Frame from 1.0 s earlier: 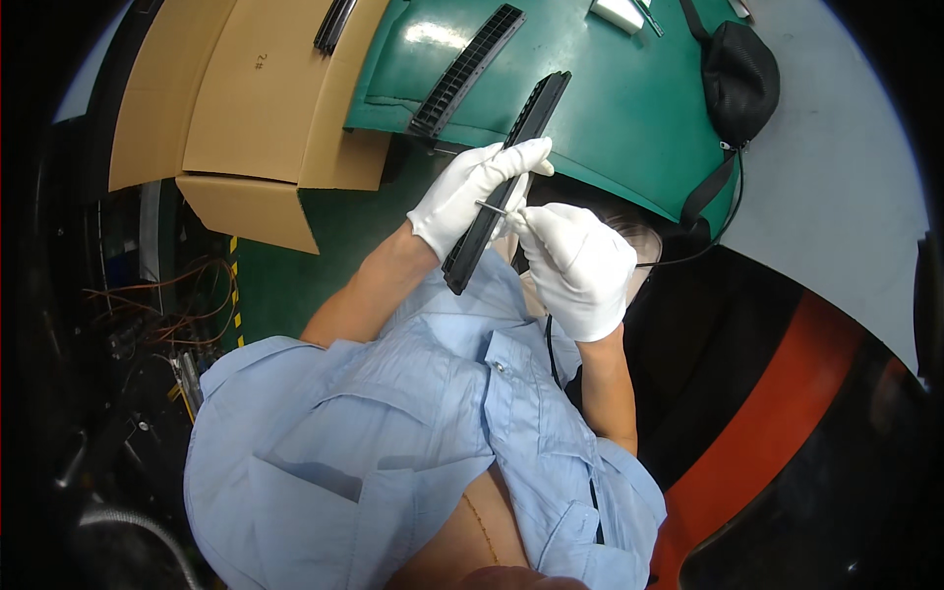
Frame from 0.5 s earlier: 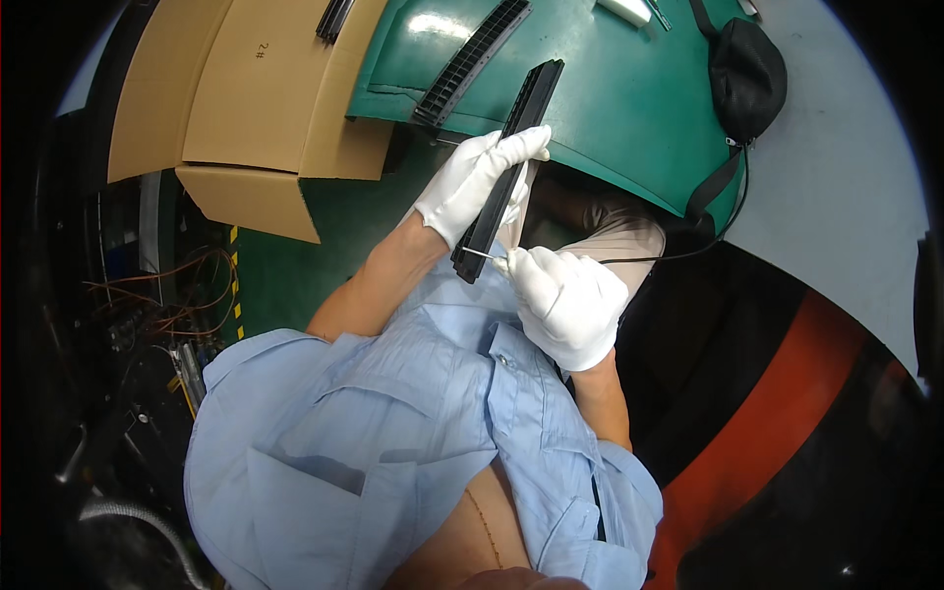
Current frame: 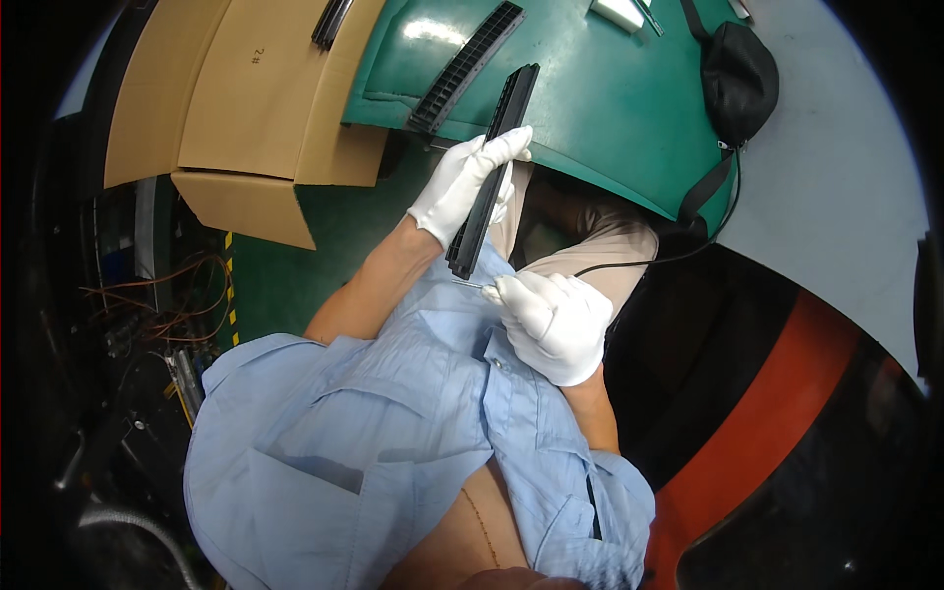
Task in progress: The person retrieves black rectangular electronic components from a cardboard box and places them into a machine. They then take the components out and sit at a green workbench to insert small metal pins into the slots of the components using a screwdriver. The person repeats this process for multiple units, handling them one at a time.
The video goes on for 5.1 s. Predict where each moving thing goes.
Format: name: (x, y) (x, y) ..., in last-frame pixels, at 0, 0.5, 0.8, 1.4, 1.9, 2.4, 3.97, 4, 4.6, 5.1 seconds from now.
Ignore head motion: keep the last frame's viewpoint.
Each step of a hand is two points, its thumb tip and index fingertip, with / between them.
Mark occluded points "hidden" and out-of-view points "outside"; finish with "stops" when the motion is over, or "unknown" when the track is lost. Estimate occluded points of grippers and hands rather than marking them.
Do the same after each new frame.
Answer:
long black plastic grille: (493, 168) (487, 213) (483, 260) (497, 257) (519, 208) (507, 245) (500, 172) (499, 172) (498, 176) (497, 243)
small yellow-handled screwdriver: (490, 292) (503, 260) (537, 241) (601, 177) (602, 213) (542, 278) (518, 233) (514, 235) (500, 278) (558, 222)
left hand: (519, 131)/(525, 163) (471, 168)/(485, 221) (467, 222)/(478, 282) (483, 226)/(473, 291) (489, 123)/(520, 211) (495, 163)/(492, 245) (521, 106)/(537, 137) (525, 110)/(539, 141) (487, 107)/(521, 167) (479, 186)/(488, 262)
right hand: (500, 292)/(508, 285) (513, 270)/(516, 266) (535, 254)/(545, 249) (583, 187)/(592, 176) (566, 221)/(588, 180) (552, 290)/(552, 273) (522, 238)/(526, 230) (524, 237)/(525, 233) (516, 294)/(505, 268) (554, 239)/(554, 223)

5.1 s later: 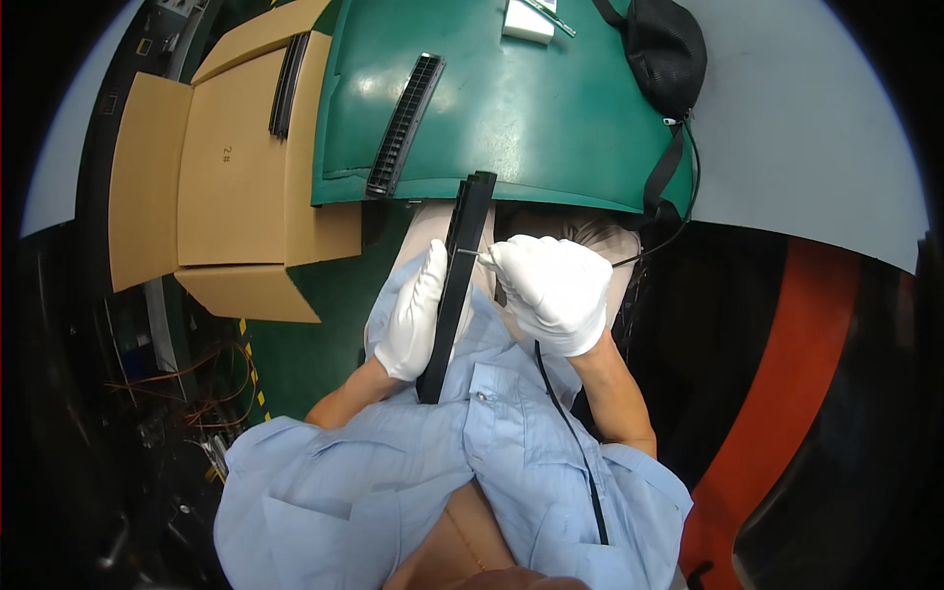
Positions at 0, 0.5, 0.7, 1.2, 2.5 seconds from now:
long black plastic grille: (456, 286) (471, 277) (467, 269) (474, 283) (445, 204)
small yellow-handled screwdriver: (487, 257) (548, 164) (505, 252) (491, 299) (547, 99)
left hand: (427, 240)/(453, 305) (450, 263)/(468, 272) (447, 217)/(475, 229) (447, 213)/(475, 282) (362, 84)/(400, 102)
right hand: (510, 269)/(501, 255) (531, 183)/(536, 166) (460, 254)/(469, 202) (516, 306)/(511, 292) (455, 240)/(449, 224)

